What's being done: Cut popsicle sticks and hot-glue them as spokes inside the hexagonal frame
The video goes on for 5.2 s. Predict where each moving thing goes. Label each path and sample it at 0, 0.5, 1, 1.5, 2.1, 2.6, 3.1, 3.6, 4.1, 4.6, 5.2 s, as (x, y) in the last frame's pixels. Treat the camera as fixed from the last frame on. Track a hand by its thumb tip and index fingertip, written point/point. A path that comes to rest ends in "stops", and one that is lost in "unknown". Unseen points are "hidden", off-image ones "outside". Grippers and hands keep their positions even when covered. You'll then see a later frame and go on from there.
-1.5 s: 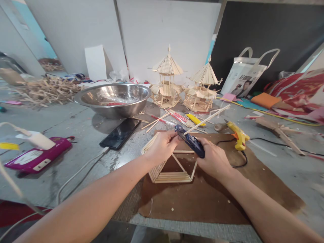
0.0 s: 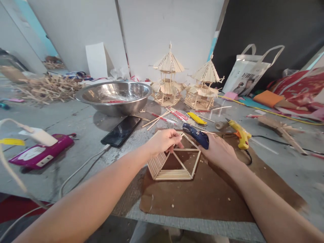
short cut wooden stick: (180, 136) (180, 165) (179, 169) (178, 169) (178, 169) (178, 169) (178, 169) (178, 169) (181, 138) (179, 136) (178, 136)
left hand: (182, 139)/(181, 142) (180, 167)/(179, 166) (180, 170)/(179, 171) (179, 172)/(177, 171) (179, 171)/(179, 171) (179, 171)/(179, 172) (180, 171)/(176, 171) (179, 171)/(176, 171) (182, 140)/(182, 143) (183, 139)/(180, 146) (183, 139)/(180, 148)
right hand: (200, 145)/(204, 137) (200, 145)/(205, 135) (203, 147)/(205, 137) (203, 147)/(205, 137) (202, 147)/(204, 138) (203, 147)/(204, 137) (201, 147)/(204, 137) (202, 147)/(204, 137) (204, 144)/(205, 127) (203, 147)/(200, 131) (203, 147)/(200, 133)

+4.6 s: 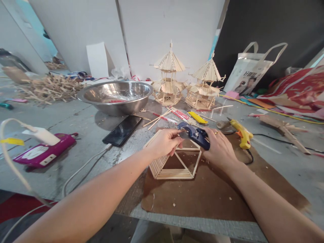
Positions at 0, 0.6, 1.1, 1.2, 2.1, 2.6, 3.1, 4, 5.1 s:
dark blue cutting pliers: (196, 136) (196, 136) (195, 135) (195, 135) (198, 133) (198, 136) (204, 135) (199, 134) (197, 135)
short cut wooden stick: (180, 135) (179, 135) (179, 137) (179, 137) (183, 142) (186, 136) (189, 140) (181, 142) (181, 142)
left hand: (184, 139)/(181, 146) (185, 138)/(181, 148) (184, 137)/(180, 145) (184, 138)/(181, 144) (187, 140)/(184, 144) (187, 136)/(185, 138) (185, 143)/(186, 142) (186, 141)/(183, 145) (186, 141)/(183, 144)
right hand: (204, 146)/(201, 130) (204, 146)/(202, 132) (203, 145)/(203, 136) (203, 145)/(203, 137) (203, 144)/(204, 134) (197, 149)/(195, 143) (202, 146)/(198, 139) (204, 144)/(204, 131) (204, 146)/(204, 138)

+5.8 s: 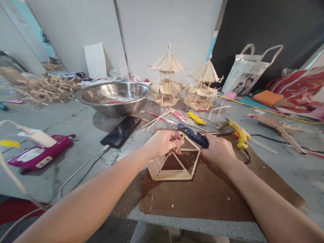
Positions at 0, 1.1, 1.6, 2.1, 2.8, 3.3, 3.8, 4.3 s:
dark blue cutting pliers: (194, 136) (205, 136) (209, 141) stops
yellow hot glue gun: (240, 134) (240, 134) (239, 130) (245, 119) (217, 126) (214, 129) stops
short cut wooden stick: (179, 143) (182, 141) (180, 139) (180, 138) stops
right hand: (201, 146)/(203, 141) (209, 131)/(213, 130) (233, 131)/(245, 134) (244, 122)/(247, 123) (209, 140)/(209, 138) (207, 138)/(209, 138) stops

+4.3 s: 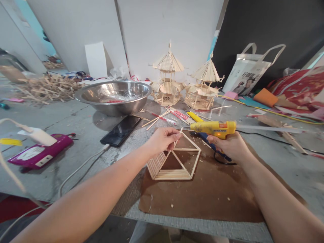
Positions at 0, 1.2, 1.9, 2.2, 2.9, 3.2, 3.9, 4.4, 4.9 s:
yellow hot glue gun: (215, 128) (210, 136) (209, 136) (208, 137) (192, 153) (192, 154) (192, 153) (193, 153) (199, 152)
short cut wooden stick: (179, 136) (172, 129) (171, 129) (171, 128) (176, 132) (176, 132) (177, 132) (177, 134) (178, 149)
left hand: (182, 136)/(180, 141) (174, 125)/(171, 130) (174, 125)/(170, 130) (172, 124)/(169, 128) (178, 132)/(177, 135) (179, 133)/(178, 136) (179, 134)/(178, 137) (180, 135)/(179, 138) (181, 151)/(180, 152)
right hand: (207, 138)/(209, 137) (202, 147)/(201, 140) (202, 148)/(201, 139) (203, 148)/(202, 140) (194, 158)/(202, 166) (193, 159)/(199, 166) (194, 158)/(204, 165) (194, 157)/(206, 166) (202, 156)/(212, 164)

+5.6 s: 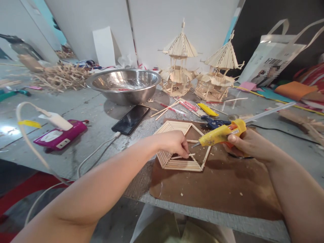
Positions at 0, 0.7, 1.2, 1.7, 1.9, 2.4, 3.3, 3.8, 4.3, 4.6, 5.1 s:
left hand: (187, 158)/(188, 157) (187, 161)/(186, 160) (187, 158)/(187, 159) (187, 160)/(186, 159) (186, 160)/(186, 160) (185, 160)/(187, 161) (184, 158)/(184, 164) (184, 159)/(184, 164) (180, 160)/(183, 162) stops

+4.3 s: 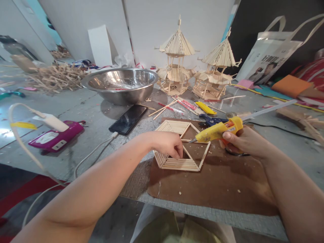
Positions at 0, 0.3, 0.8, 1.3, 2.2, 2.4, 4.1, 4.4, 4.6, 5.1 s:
dark blue cutting pliers: (212, 121) (212, 121) (212, 121) (212, 121) (212, 121) (212, 121) (230, 110) (243, 106) (250, 104) (272, 96)
yellow hot glue gun: (220, 130) (220, 130) (220, 129) (231, 121) (270, 113) (265, 114) (273, 106) stops
long wooden stick: hidden hidden hidden hidden hidden hidden (226, 120) (226, 120) (232, 119) (233, 112)
left hand: (178, 159)/(181, 161) (177, 159)/(182, 161) (178, 160)/(182, 161) (181, 155)/(184, 156) (168, 111)/(166, 113) (164, 109)/(163, 110) (202, 120)/(200, 119) (207, 123)/(208, 122) (208, 123)/(209, 122) (207, 119)/(210, 120)
right hand: (221, 134)/(225, 146) (220, 135)/(225, 146) (220, 135)/(225, 146) (228, 124)/(225, 135) (242, 119)/(247, 121) (244, 121)/(247, 124) (225, 121)/(225, 119) (231, 116)/(233, 115) unknown

